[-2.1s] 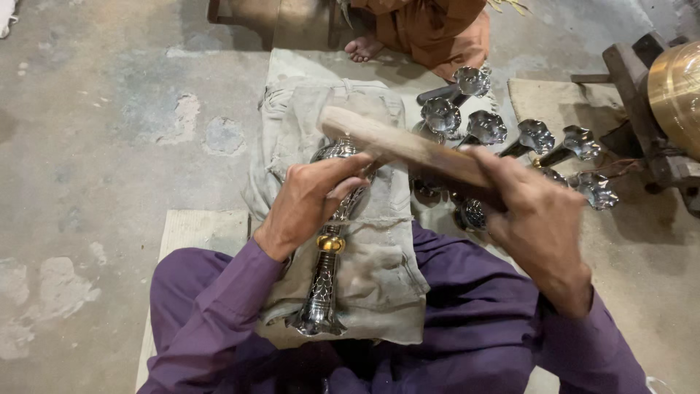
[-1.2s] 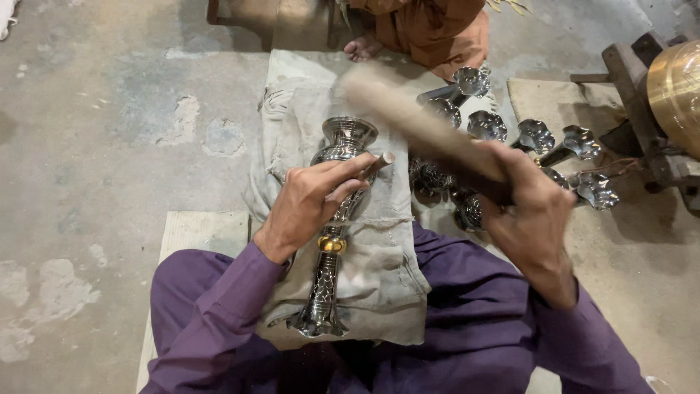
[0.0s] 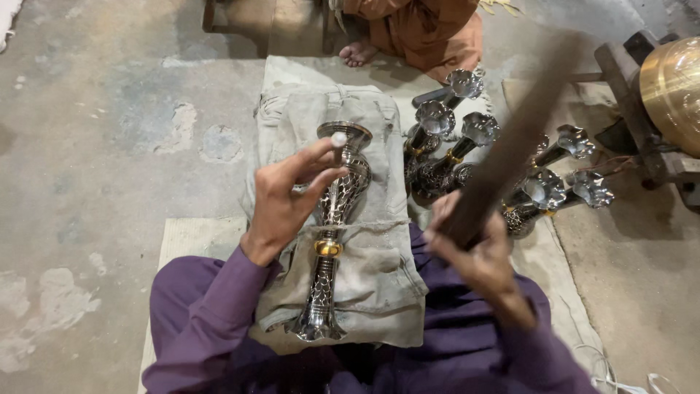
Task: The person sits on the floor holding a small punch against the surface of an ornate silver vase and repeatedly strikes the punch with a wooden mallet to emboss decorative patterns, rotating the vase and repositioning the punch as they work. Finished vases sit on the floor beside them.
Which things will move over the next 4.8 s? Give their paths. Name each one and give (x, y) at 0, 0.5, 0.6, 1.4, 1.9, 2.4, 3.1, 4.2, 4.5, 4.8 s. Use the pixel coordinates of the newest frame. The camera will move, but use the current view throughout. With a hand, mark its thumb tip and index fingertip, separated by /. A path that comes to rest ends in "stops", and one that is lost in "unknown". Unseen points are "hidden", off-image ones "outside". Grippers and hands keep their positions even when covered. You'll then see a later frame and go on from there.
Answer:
flat wooden mallet: (509, 148) (457, 137) (479, 128) (449, 151) (463, 133) (471, 154) (476, 147) (535, 151) (516, 147) (528, 139)
small metal punch: (338, 151) (369, 154) (372, 155) (381, 155) stops
left hand: (339, 171)/(335, 135) (365, 177)/(367, 139) (368, 175)/(370, 139) (373, 173)/(381, 140) (374, 175)/(383, 141) stops
right hand: (426, 239)/(440, 221) (444, 223)/(457, 198) (459, 213)/(474, 189) (480, 191)/(492, 147) (483, 188)/(495, 144) (488, 194)/(488, 150) (492, 192)/(498, 144) (509, 183)/(528, 149) (513, 191)/(538, 146) (504, 190)/(521, 144)

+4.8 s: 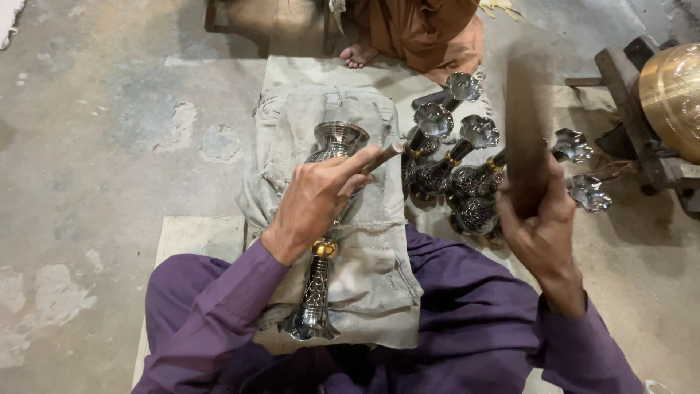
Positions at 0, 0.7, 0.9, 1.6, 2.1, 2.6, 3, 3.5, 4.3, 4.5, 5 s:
flat wooden mallet: (527, 142) (473, 158) (461, 165) (544, 145) (526, 156) (498, 159) (461, 170) (523, 176) (471, 159) (459, 161) (458, 170)
right hand: (503, 193)/(520, 147) (509, 189)/(519, 154) (512, 195)/(513, 159) (508, 190)/(522, 159) (503, 188)/(517, 158) (510, 187)/(517, 163) (504, 189)/(511, 173) (503, 195)/(506, 168) (511, 189)/(516, 163) (504, 191)/(512, 162) (502, 212)/(502, 181)

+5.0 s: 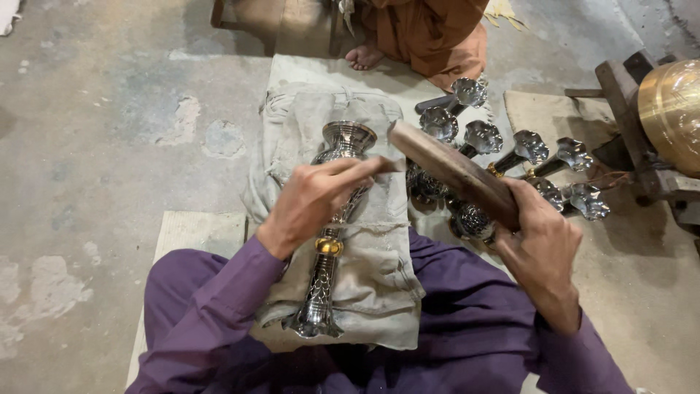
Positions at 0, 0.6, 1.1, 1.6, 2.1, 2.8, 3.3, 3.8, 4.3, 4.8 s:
flat wooden mallet: (459, 175) (480, 202) (470, 174) (461, 189) (461, 203) (468, 206) (458, 204) (461, 203) (525, 223) (500, 164)
small metal punch: (383, 167) (373, 136) (397, 156) (405, 169) (405, 168) (406, 166) (403, 166) (403, 166) (400, 148) (396, 149)
left hand: (366, 182)/(383, 158) (369, 164)/(378, 127) (380, 176)/(403, 147) (383, 185)/(415, 161) (381, 186)/(413, 164) (382, 184)/(415, 159) (383, 183)/(416, 158) (380, 184)/(412, 160) (380, 166)/(401, 144) (381, 169)/(401, 130)
right hand: (501, 218)/(502, 187) (407, 255)/(417, 245) (453, 229)/(469, 202) (440, 228)/(457, 219) (455, 232)/(468, 220) (451, 233)/(467, 214) (455, 236)/(466, 219) (459, 241)/(466, 221) (444, 265)/(471, 221) (471, 218)/(495, 184)

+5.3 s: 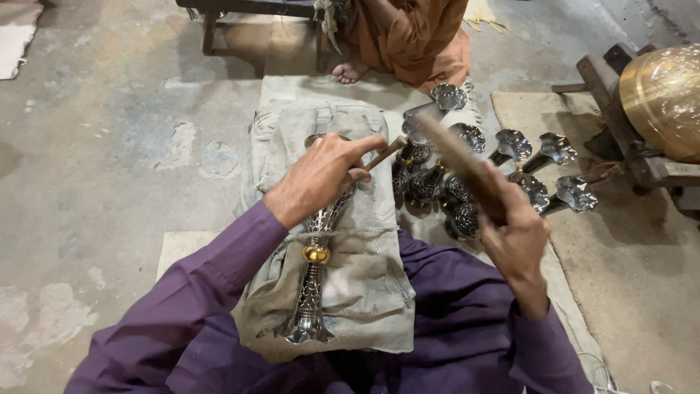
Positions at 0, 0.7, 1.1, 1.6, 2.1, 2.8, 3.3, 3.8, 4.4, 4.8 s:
flat wooden mallet: (468, 170) (454, 172) (468, 171) (488, 166) (472, 195) (454, 188) (458, 193) (448, 212) (306, 362) (317, 367)
small metal punch: (382, 155) (382, 156) (382, 154) (384, 156) (386, 156) (388, 159) (388, 160) (375, 150) (299, 258) (298, 262)
left hand: (370, 175)/(384, 142) (371, 176)/(385, 144) (370, 173)/(386, 142) (371, 175)/(384, 143) (372, 176)/(389, 148) (370, 175)/(394, 150) (371, 179)/(395, 149) (369, 170)/(390, 136) (315, 281)/(302, 249) (315, 277)/(299, 249)
right hand: (479, 206)/(492, 163) (478, 214)/(478, 168) (478, 213)/(488, 165) (472, 215)/(490, 169) (467, 225)/(486, 178) (462, 234)/(476, 187) (461, 237)/(477, 192) (451, 253)/(461, 217) (359, 359)/(334, 325) (324, 356)/(320, 339)

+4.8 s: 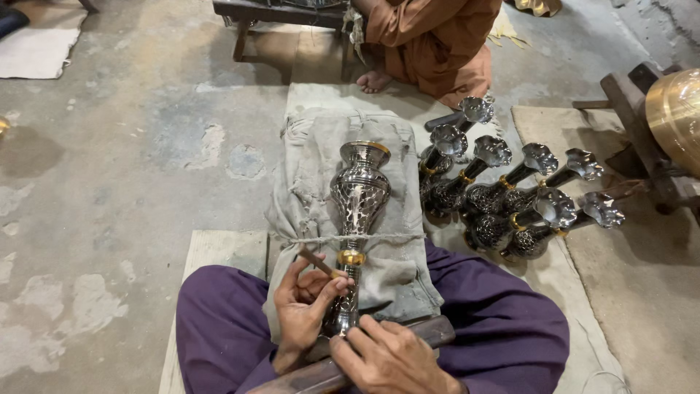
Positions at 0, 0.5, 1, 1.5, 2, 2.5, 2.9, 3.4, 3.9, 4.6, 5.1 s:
flat wooden mallet: (339, 369) (527, 265) (482, 161) (468, 115) (459, 124) (457, 134) (466, 114) (456, 139) (453, 156) (483, 213) (446, 171)
small metal punch: (320, 265) (334, 165) (377, 148) (377, 150) (376, 147) (373, 149) (374, 151) (377, 152) (378, 155) (343, 187) (354, 190)
left hand: (337, 281)/(322, 252) (338, 184)/(332, 150) (369, 172)/(378, 135) (367, 173)/(379, 139) (364, 173)/(377, 137) (363, 175)/(372, 141) (364, 172)/(375, 138) (365, 175)/(378, 140) (365, 177)/(381, 145) (345, 215)/(337, 173) (358, 214)/(349, 180)
right hand: (346, 359)/(343, 341) (429, 289)/(448, 280) (474, 230)/(492, 188) (501, 178)/(507, 121) (507, 172)/(497, 118) (496, 180)/(484, 136) (499, 175)/(504, 115) (496, 198)/(490, 143) (501, 202)/(495, 149) (427, 271)/(431, 242) (489, 210)/(476, 160)

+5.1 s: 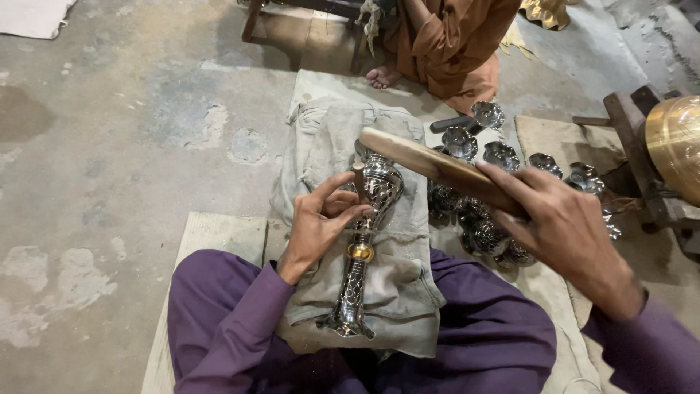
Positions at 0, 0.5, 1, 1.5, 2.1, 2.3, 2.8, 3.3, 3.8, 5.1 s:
flat wooden mallet: (454, 173) (441, 130) (452, 160) (452, 151) (459, 159) (449, 135) (452, 164) (457, 167) (469, 161) (440, 133)
right hand: (493, 215)/(485, 164) (491, 178)/(469, 121) (478, 183)/(456, 133) (483, 185)/(461, 133) (483, 186)/(464, 134) (480, 188)/(467, 127) (487, 194)/(466, 139) (499, 200)/(478, 150) (502, 183)/(473, 144) (487, 167)/(472, 119)

